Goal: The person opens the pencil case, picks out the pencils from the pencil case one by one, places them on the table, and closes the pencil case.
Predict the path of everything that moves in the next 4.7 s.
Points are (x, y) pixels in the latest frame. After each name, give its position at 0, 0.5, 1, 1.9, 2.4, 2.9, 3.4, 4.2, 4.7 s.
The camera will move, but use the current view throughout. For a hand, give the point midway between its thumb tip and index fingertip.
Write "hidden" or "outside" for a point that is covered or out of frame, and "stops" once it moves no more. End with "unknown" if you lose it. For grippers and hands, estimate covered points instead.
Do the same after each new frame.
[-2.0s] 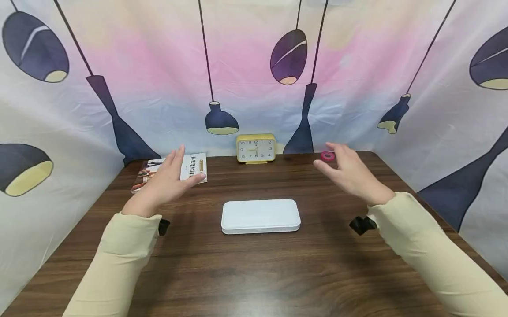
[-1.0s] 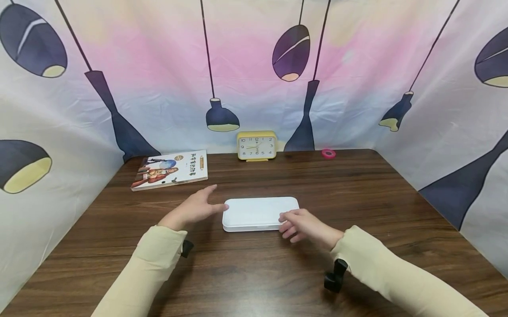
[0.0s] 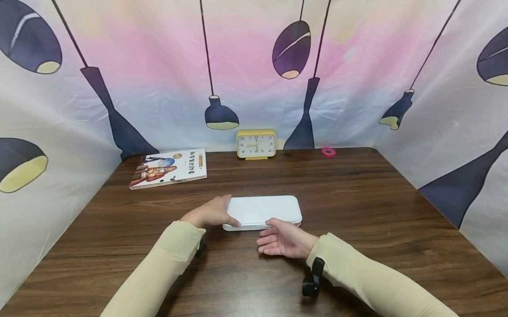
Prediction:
right hand: (256, 231) (254, 228) (254, 226) (255, 224) (255, 224) (260, 228) (263, 227) (287, 216) (293, 212)

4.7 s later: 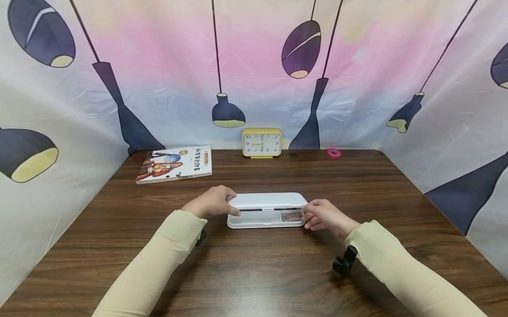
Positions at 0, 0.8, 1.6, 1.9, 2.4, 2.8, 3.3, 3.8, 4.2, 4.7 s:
white pencil case: (267, 210) (266, 211) (267, 208) (267, 206) (266, 202) (266, 200) stops
left hand: (231, 206) (222, 220) (224, 225) (224, 226) (226, 222) (226, 220) (227, 217) stops
right hand: (298, 212) (298, 202) (296, 191) (294, 183) (292, 174) (290, 169) stops

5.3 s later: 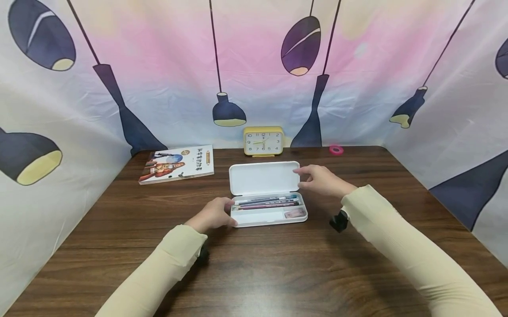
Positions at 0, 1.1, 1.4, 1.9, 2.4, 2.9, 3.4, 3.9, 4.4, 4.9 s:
red pencil: (268, 206) (268, 206) (268, 206) (268, 206) (268, 206) (268, 206) (267, 206) (268, 205) (269, 191) (276, 200)
right hand: (291, 179) (277, 198) (270, 200) (268, 203) (268, 204) (277, 202) (281, 202) (283, 203) (285, 195) (297, 190)

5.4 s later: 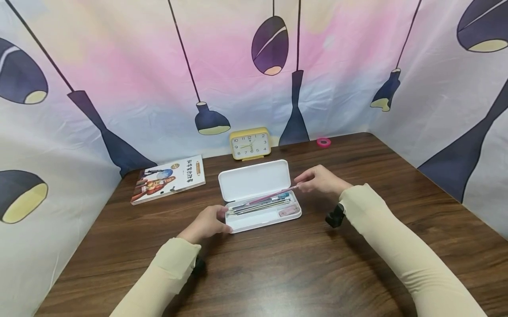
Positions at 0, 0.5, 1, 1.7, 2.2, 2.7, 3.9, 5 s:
red pencil: (270, 196) (286, 189) (306, 182) (325, 179) (331, 185) stops
right hand: (291, 185) (304, 182) (323, 175) (343, 174) (348, 178) (345, 178) (293, 180) (273, 195)

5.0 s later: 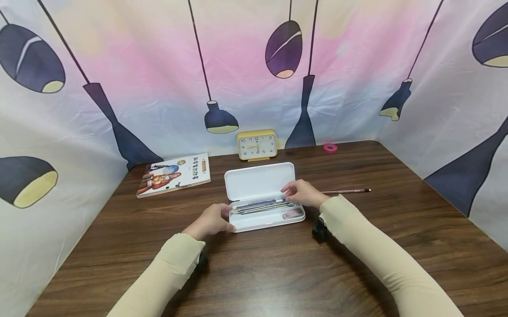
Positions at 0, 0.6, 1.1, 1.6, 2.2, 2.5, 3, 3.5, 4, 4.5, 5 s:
dark blue pencil: (264, 207) (264, 207) (264, 205) (261, 192) (267, 189) (275, 189) (285, 188) (299, 188) (306, 188) (314, 190) (323, 192)
right hand: (278, 197) (277, 203) (276, 204) (278, 196) (288, 192) (296, 191) (305, 191) (319, 191) (327, 192) (335, 194) (343, 195)

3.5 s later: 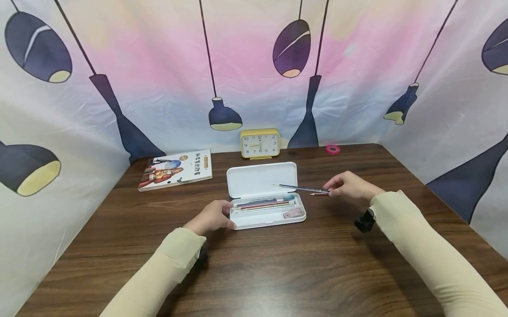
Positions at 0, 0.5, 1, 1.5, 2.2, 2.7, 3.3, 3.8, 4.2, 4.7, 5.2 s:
dark blue pencil: (302, 188) (308, 189) (316, 190) (325, 193) (338, 199) stops
right hand: (321, 192) (329, 193) (337, 195) (345, 197) (357, 200) (359, 200) (356, 200) (349, 191) (329, 187) (308, 189) (287, 195)

